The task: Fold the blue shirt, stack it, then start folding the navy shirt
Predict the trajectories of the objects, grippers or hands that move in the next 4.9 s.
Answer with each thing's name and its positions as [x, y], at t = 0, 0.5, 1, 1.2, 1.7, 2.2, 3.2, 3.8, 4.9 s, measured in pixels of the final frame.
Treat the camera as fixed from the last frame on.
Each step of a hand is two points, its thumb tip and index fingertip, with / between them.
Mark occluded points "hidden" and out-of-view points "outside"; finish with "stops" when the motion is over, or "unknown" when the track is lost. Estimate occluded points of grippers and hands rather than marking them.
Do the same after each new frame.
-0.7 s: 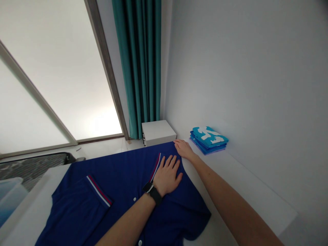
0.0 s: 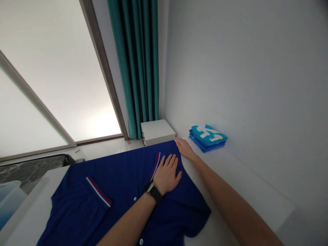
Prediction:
left hand: [182, 172]/[179, 159] [181, 172]/[177, 159] [173, 166]/[173, 156] [171, 167]/[172, 156] [159, 157]/[161, 150] [159, 155]/[164, 153] [159, 157]/[160, 157] [169, 167]/[171, 156] [167, 191]/[166, 169]
right hand: [177, 142]/[173, 138] [179, 156]/[174, 151] [176, 167]/[172, 156] [173, 169]/[171, 157] [173, 169]/[171, 158] [164, 181]/[162, 165] [173, 168]/[174, 156] [168, 172]/[169, 159] [169, 176]/[170, 160]

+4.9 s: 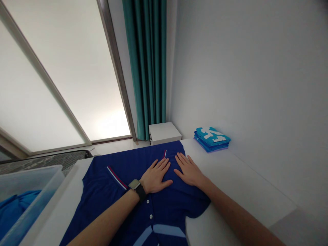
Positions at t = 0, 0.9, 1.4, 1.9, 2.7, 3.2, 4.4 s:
left hand: [172, 182]/[172, 164] [165, 176]/[164, 160] [124, 192]/[123, 175] [124, 195]/[123, 177] [89, 186]/[95, 180] [121, 204]/[128, 187] [122, 205]/[128, 187]
right hand: [174, 170]/[175, 157] [177, 184]/[178, 167] [169, 180]/[166, 166] [165, 182]/[162, 169] [182, 153]/[179, 150] [190, 150]/[187, 149] [185, 154]/[186, 153]

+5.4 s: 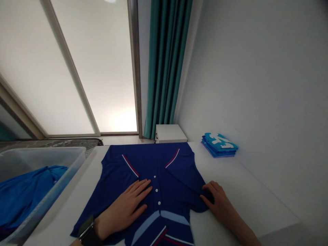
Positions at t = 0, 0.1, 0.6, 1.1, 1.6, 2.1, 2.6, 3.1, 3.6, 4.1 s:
navy polo shirt: [154, 181] [154, 181] [154, 181] [154, 181] [155, 181] [154, 181] [154, 181] [154, 181] [154, 183] [154, 174]
left hand: [145, 206]/[155, 189] [145, 206]/[155, 189] [145, 206]/[155, 189] [145, 206]/[155, 189] [144, 205]/[155, 189] [144, 205]/[154, 189] [144, 206]/[155, 190] [144, 224]/[150, 221] outside/[141, 235] [134, 196]/[134, 185]
right hand: [203, 195]/[203, 192] [206, 195]/[205, 193] [214, 197]/[211, 198] [218, 199]/[213, 200] [211, 186]/[205, 181] [187, 174]/[185, 164] [177, 164]/[177, 156] [177, 193]/[168, 195] [193, 230]/[177, 222] [177, 188]/[174, 179]

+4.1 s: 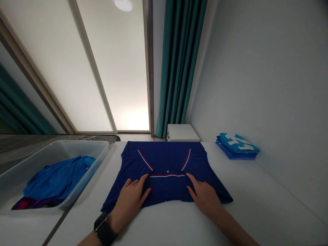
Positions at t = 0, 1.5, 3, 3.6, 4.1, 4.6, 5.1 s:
navy polo shirt: [167, 169] [168, 174] [166, 182] stops
left hand: [149, 187]/[149, 178] [161, 185]/[159, 168] [148, 181]/[146, 166] [137, 153]/[134, 146] [134, 152]/[130, 145] stops
right hand: [190, 185]/[186, 176] [173, 182]/[178, 168] [177, 181]/[181, 167] [184, 153]/[187, 147] [188, 152]/[191, 146] [188, 152]/[191, 146] [174, 147]/[175, 143]

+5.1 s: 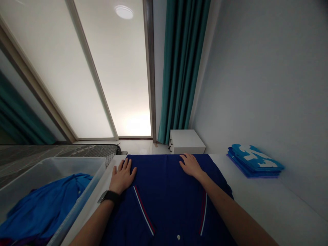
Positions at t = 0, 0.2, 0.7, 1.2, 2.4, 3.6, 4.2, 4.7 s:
right hand: [181, 161]/[181, 156] [174, 163]/[173, 157] stops

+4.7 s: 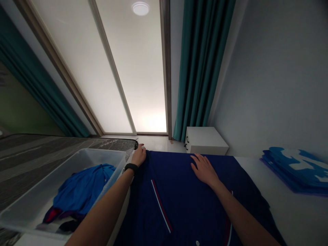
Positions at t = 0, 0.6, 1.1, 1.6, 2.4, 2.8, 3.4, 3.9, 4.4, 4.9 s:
left hand: [144, 148]/[144, 145] [139, 161]/[140, 158] [135, 171]/[139, 169] [136, 173]/[138, 171] [131, 171]/[134, 164] [133, 178]/[138, 166] [149, 173]/[149, 162] [148, 162]/[146, 154] [152, 159]/[150, 151] unknown
right hand: [192, 164]/[191, 156] [193, 165]/[192, 157] [191, 164]/[191, 156] [154, 165]/[155, 156] unknown

